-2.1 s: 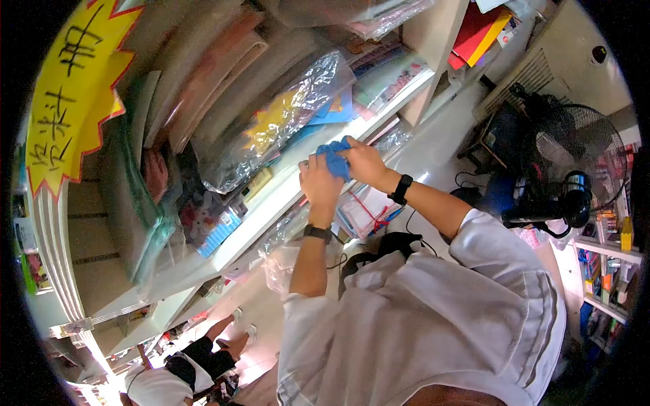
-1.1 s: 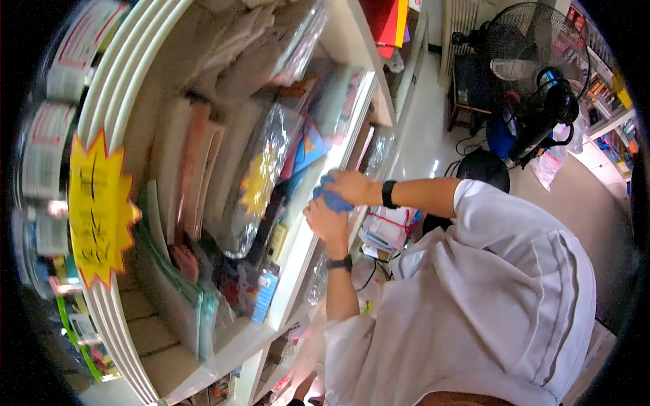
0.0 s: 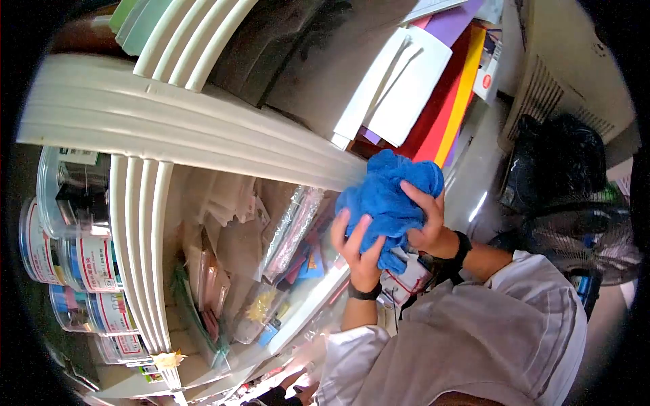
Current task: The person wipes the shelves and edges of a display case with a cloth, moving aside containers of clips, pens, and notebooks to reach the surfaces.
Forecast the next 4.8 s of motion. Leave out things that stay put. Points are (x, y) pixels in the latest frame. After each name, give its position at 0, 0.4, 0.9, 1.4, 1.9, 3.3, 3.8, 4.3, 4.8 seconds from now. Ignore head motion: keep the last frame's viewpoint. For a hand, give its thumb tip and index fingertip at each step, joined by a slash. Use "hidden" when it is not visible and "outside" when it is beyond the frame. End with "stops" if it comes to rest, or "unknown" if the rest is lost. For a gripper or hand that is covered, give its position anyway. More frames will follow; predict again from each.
blue cleaning cloth: (388, 201) (384, 194) (382, 193) (359, 191) (370, 191) (128, 301) (124, 305) (128, 302) (148, 327)
left hand: (388, 232)/(384, 228) (388, 221)/(381, 219) (386, 213)/(385, 217) (361, 207)/(348, 194) (369, 210)/(360, 194) (138, 306)/(104, 313) (133, 309)/(114, 310) (136, 319)/(117, 320) (129, 335)/(128, 326)
right hand: (389, 222)/(398, 184) (376, 200)/(382, 181) (377, 204)/(383, 177) (354, 208)/(357, 167) (368, 208)/(367, 173) (148, 288)/(115, 292) (116, 282)/(87, 286) (117, 276)/(97, 273) (139, 312)/(117, 307)

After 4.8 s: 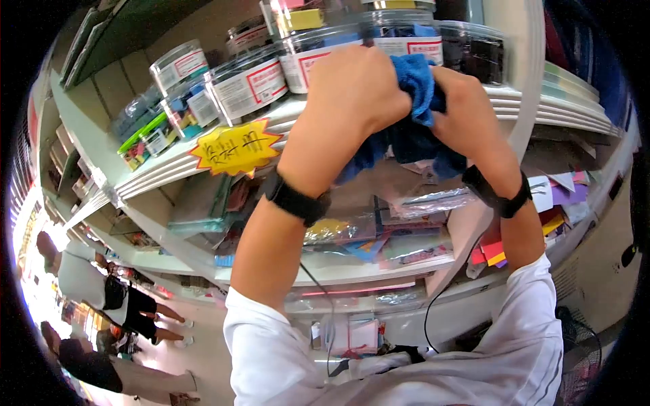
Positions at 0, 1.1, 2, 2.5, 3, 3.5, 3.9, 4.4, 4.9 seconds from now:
blue cleaning cloth: (411, 114) (218, 175) (162, 177) (132, 197) (212, 278) (284, 272) (316, 277) (335, 278) (396, 319)
left hand: (388, 87)/(374, 85) (190, 171)/(181, 152) (153, 183)/(142, 168) (128, 193)/(120, 180) (208, 272)/(201, 259) (284, 274)/(284, 261) (319, 282)/(320, 267) (336, 281)/(333, 268) (391, 320)/(391, 312)
right hand: (425, 104)/(417, 76) (254, 170)/(225, 140) (176, 167)/(166, 149) (141, 197)/(127, 184) (231, 282)/(215, 263) (289, 288)/(294, 275) (322, 289)/(326, 279) (344, 289)/(344, 284) (398, 328)/(402, 316)

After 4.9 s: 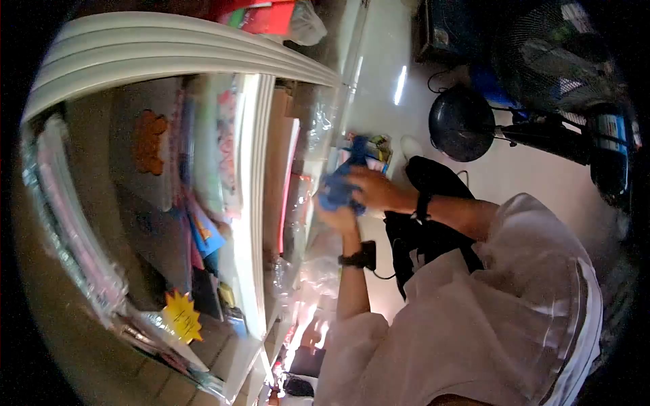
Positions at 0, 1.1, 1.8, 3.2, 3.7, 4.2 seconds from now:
blue cleaning cloth: (340, 187) (330, 204) (323, 173) (306, 211) (319, 193) (312, 206)
left hand: (339, 191)/(326, 184) (340, 205)/(313, 206) (320, 173)/(314, 174) (308, 212)/(294, 213) (317, 194)/(306, 193) (311, 208)/(302, 209)
right hand: (355, 192)/(338, 178) (337, 208)/(333, 190) (320, 175)/(324, 170) (306, 212)/(301, 207) (317, 193)/(315, 188) (311, 205)/(311, 201)

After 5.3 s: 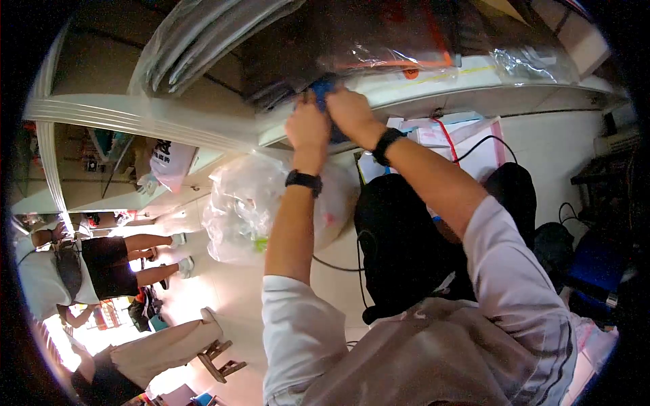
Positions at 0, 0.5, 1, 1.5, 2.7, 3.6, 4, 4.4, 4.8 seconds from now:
blue cleaning cloth: (325, 99) (350, 104) (275, 123) (332, 122) (303, 115) (399, 89) (439, 101) (434, 104) (433, 100)
left hand: (322, 105)/(310, 95) (341, 113)/(334, 108) (268, 121)/(265, 120) (313, 113)/(308, 111) (307, 127)/(292, 114) (397, 104)/(387, 81) (435, 92)/(428, 73) (429, 104)/(425, 78) (433, 103)/(430, 70)
right hand: (335, 106)/(334, 105) (359, 103)/(360, 101) (277, 115)/(279, 114) (328, 107)/(331, 108) (322, 128)/(320, 123) (409, 106)/(408, 100) (448, 93)/(447, 90) (444, 97)/(443, 95) (442, 99)/(440, 99)

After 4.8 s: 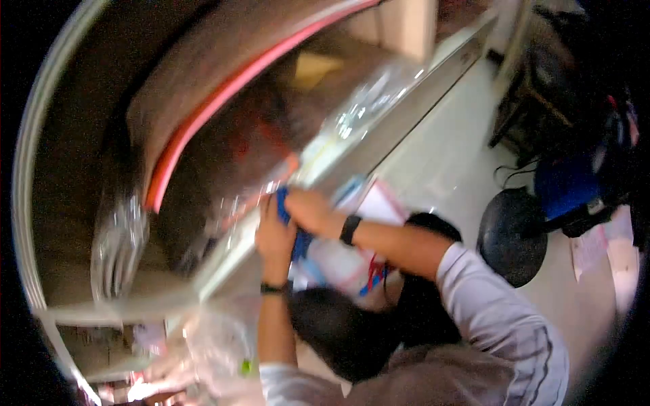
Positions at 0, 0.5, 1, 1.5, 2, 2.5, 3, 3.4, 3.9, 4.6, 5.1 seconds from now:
blue cleaning cloth: (289, 214) (314, 183) hidden hidden hidden hidden hidden hidden hidden hidden hidden
left hand: (291, 216)/(273, 192) (362, 255)/(292, 156) unknown
right hand: (296, 208)/(297, 207) (300, 217)/(295, 166) unknown

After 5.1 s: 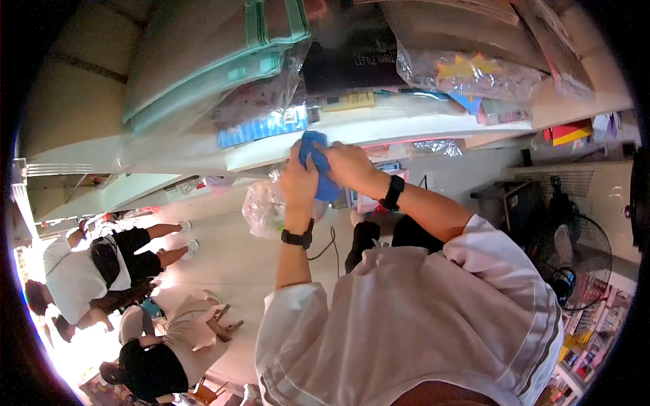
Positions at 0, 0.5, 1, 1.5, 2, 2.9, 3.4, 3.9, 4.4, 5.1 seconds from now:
blue cleaning cloth: (316, 162) (396, 144) (382, 162) (260, 168) (339, 142) (373, 141) (392, 149) (376, 149) (249, 180) (253, 179)
left hand: (312, 155)/(299, 140) (387, 151)/(384, 128) (372, 161)/(368, 135) (252, 165)/(236, 150) (336, 145)/(325, 137) (369, 146)/(363, 133) (389, 149)/(381, 132) (377, 159)/(375, 136) (255, 183)/(238, 157) (260, 184)/(242, 156)
right hand: (336, 170)/(318, 142) (408, 167)/(403, 143) (391, 172)/(380, 136) (283, 170)/(257, 148) (355, 154)/(342, 133) (390, 158)/(381, 133) (405, 168)/(399, 139) (381, 166)/(384, 139) (266, 194)/(252, 161) (273, 193)/(257, 163)

